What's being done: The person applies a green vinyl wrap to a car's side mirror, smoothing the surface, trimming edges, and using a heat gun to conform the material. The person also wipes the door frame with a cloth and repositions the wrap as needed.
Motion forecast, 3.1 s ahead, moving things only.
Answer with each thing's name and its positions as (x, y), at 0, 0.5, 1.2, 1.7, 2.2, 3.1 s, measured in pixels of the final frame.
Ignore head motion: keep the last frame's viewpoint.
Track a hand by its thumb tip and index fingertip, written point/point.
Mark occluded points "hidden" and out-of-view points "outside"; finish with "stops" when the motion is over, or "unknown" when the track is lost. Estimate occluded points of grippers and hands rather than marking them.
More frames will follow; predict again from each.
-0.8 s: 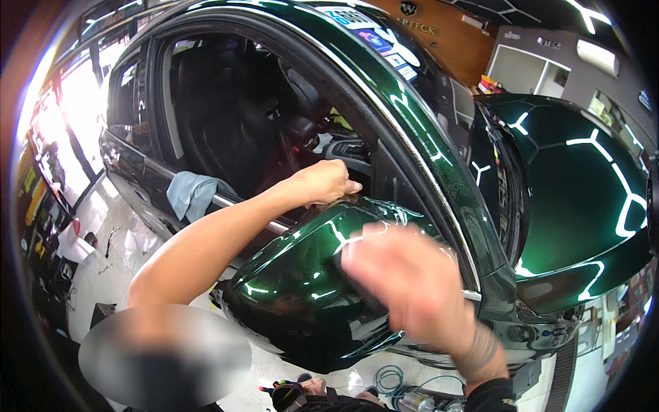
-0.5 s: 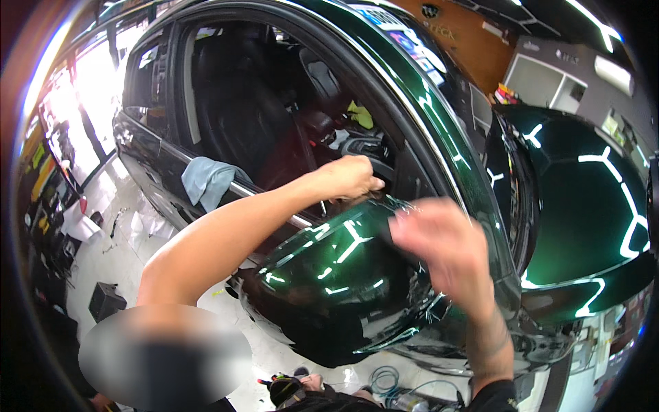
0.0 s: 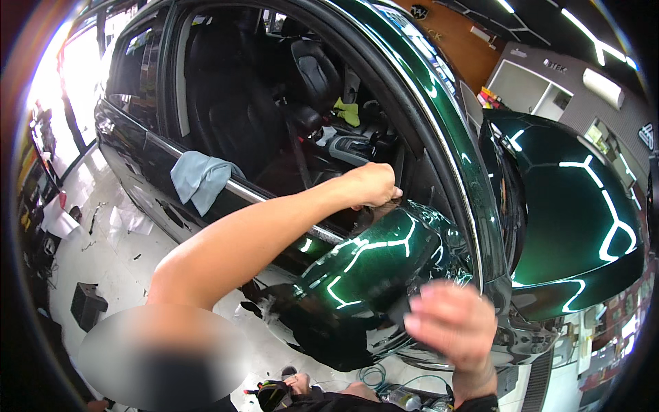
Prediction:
black squeegee: (406, 308) (373, 344) (457, 231) (420, 196) (393, 181) (483, 246)
green vinyl wrap piece: (360, 283) (371, 285) (368, 284) (370, 282) (402, 288) (386, 288)
left hand: (402, 193)/(375, 202) (407, 197)/(382, 204) (406, 191)/(376, 197) (404, 200)/(376, 202) (427, 255)/(421, 226) (420, 212)/(407, 216)
right hand: (404, 326)/(393, 313) (388, 351)/(377, 342) (444, 238)/(438, 218) (411, 208)/(406, 200) (392, 200)/(388, 199) (474, 256)/(471, 241)

